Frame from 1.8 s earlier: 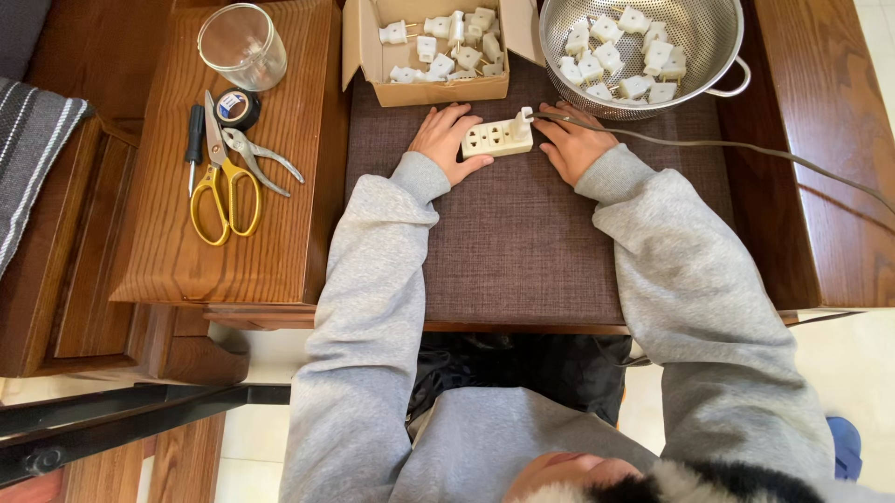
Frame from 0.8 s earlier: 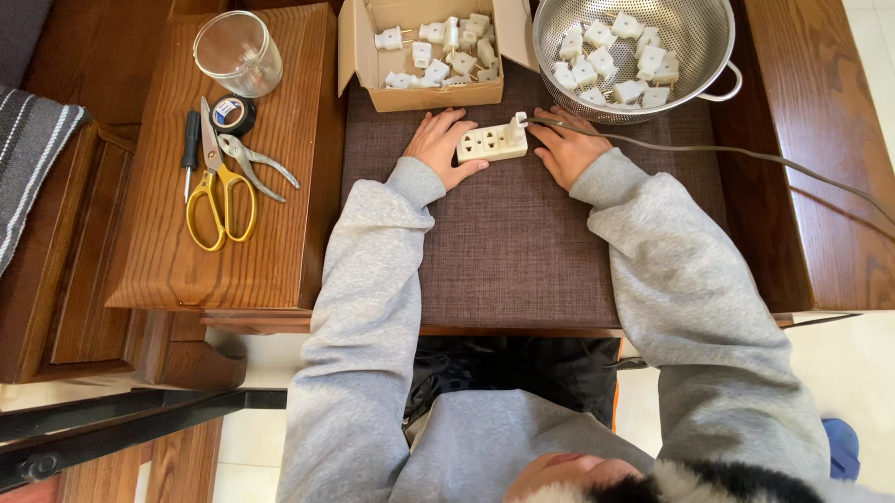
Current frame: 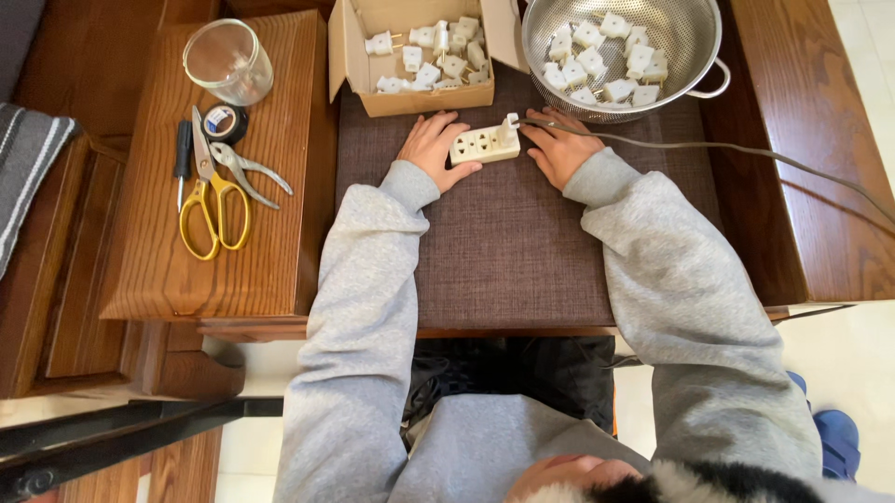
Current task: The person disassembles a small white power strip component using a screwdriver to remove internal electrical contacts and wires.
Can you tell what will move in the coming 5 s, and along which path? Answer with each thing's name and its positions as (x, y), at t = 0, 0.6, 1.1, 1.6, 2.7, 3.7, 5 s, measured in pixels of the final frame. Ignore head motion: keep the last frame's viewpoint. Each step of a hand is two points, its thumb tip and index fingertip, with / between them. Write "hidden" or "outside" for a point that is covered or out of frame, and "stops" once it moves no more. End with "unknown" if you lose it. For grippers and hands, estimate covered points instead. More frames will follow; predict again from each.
left hand: (480, 167)/(468, 127) (480, 167)/(467, 128) (479, 166)/(467, 127) (479, 166)/(467, 126) (482, 166)/(469, 132) (482, 165)/(469, 132) (484, 168)/(490, 126)

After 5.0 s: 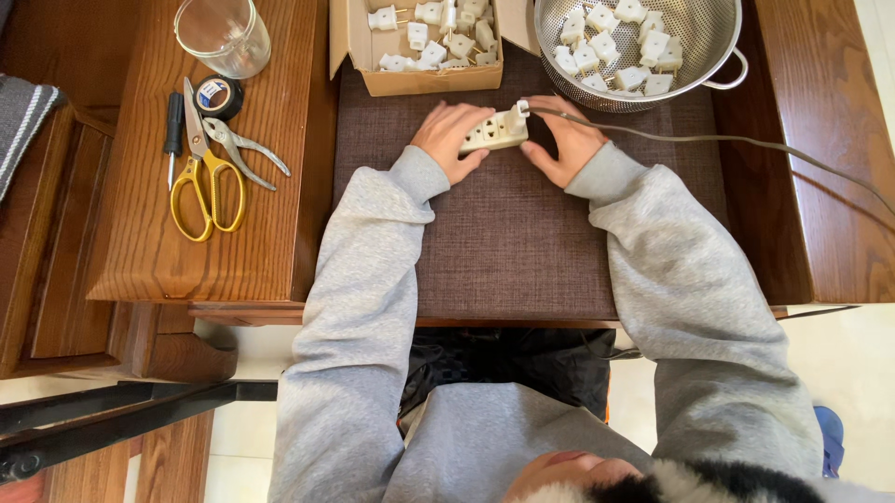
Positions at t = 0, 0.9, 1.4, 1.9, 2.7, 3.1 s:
cream power strip: (494, 133) (501, 145) (502, 145) (499, 143) (461, 122) (461, 122)
white plug housing: (519, 113) (530, 129) (531, 126) (555, 101) (520, 157) (518, 155)
grey cord with brass prongs: (710, 137) (721, 147) (723, 146) (745, 143) (717, 185) (717, 175)
left hand: (487, 155)/(494, 111) (501, 167)/(504, 127) (499, 165)/(504, 129) (491, 160)/(496, 125) (526, 142)/(521, 113) (525, 141)/(522, 130)
right hand: (522, 144)/(521, 111) (518, 145)/(521, 122) (520, 143)/(524, 121) (539, 114)/(541, 110) (503, 184)/(516, 126) (555, 320)/(552, 304)

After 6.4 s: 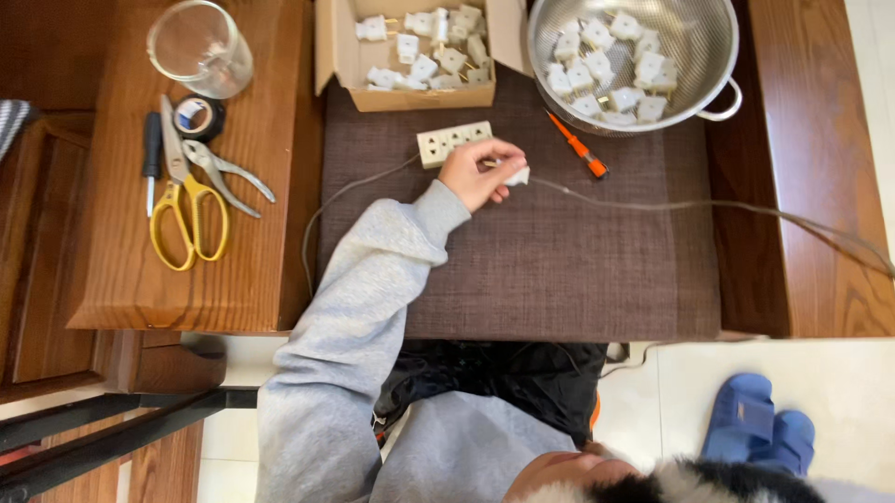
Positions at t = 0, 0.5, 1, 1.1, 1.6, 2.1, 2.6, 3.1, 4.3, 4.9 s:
white plug housing: (516, 176) (520, 171) (508, 159) (512, 161) (517, 150) stops
grey cord with brass prongs: (710, 203) (726, 207) (710, 209) (707, 206) (709, 200) (692, 205) (689, 203) (691, 205) (684, 197) (687, 193)
orange screwdriver: (578, 145) (578, 145) (578, 145) (568, 138) (561, 126) (540, 129) (531, 144) (531, 141) (561, 163) (555, 165)
right hand: (567, 496)/(569, 501) (608, 202)/(606, 204) (563, 147)/(588, 157) (568, 159)/(593, 158) (581, 125)/(573, 119) (562, 147)/(550, 118) (537, 155)/(540, 147) (538, 152)/(536, 136) (553, 152)/(570, 160) (536, 159)/(561, 159)

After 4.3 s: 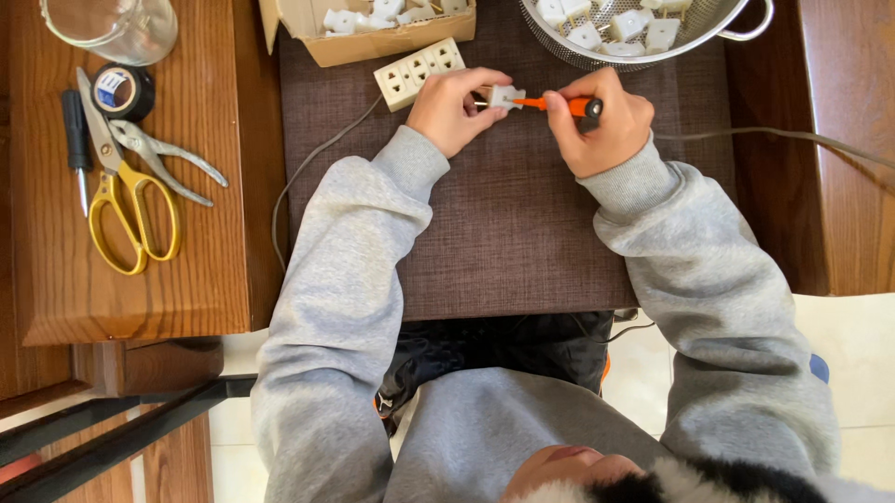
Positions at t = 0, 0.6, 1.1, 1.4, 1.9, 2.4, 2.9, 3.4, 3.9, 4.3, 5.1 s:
right hand: (550, 91)/(569, 100) (530, 102)/(560, 99) (523, 114)/(557, 101) (536, 101)/(563, 102) (541, 103)/(571, 102) (541, 101)/(554, 106) (545, 96)/(556, 94) (535, 107)/(556, 97) (548, 96)/(547, 77) (545, 108)/(556, 78) (565, 104)/(565, 95)

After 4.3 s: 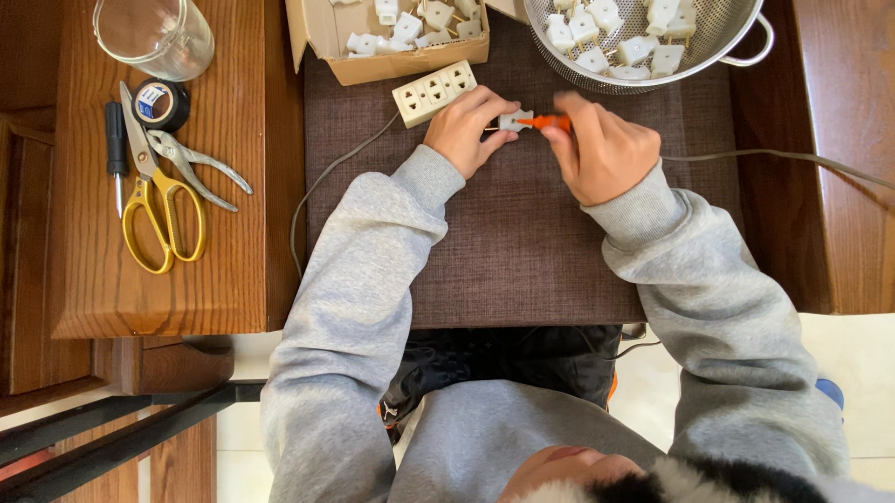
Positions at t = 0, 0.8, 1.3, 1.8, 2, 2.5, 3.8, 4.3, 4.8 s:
white plug housing: (513, 122) (515, 123) (517, 125) (518, 125) (518, 125) hidden (492, 135) stops
orange screwdriver: (552, 123) (554, 129) (566, 78) (554, 98) (556, 102) (544, 98) (544, 98) (544, 98) (552, 104)
left hand: (515, 132)/(517, 107) (516, 131)/(518, 111) (505, 130)/(516, 119) (509, 114)/(514, 114) (509, 121)/(518, 111) (493, 123)/(516, 119) (498, 98)/(508, 92) (498, 100)/(499, 69) (501, 99)/(507, 89)
right hand: (549, 128)/(561, 102) (569, 125)/(569, 117) (590, 99)/(581, 76) (569, 106)/(573, 93) (572, 113)/(582, 109) (551, 125)/(552, 112) (540, 127)/(536, 114) (538, 130)/(538, 125) (573, 106)/(562, 105)

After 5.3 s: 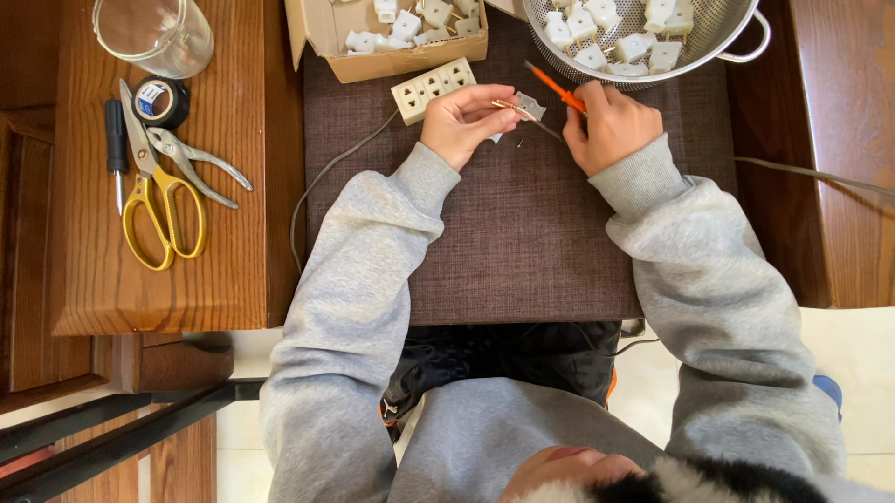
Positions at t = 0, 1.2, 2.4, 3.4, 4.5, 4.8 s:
orange screwdriver: (564, 94) (560, 108) (571, 98) (575, 101) (590, 123) (610, 100)
left hand: (515, 119)/(514, 92) (491, 96)/(499, 85) (495, 101)/(502, 88) (499, 100)/(499, 86) (502, 100)/(504, 88) (506, 104)/(510, 92)
right hand: (574, 109)/(583, 105) (557, 107)/(565, 90) (582, 103)/(606, 73) (579, 94)/(603, 81) (570, 117)/(564, 93) (629, 84)/(629, 89)

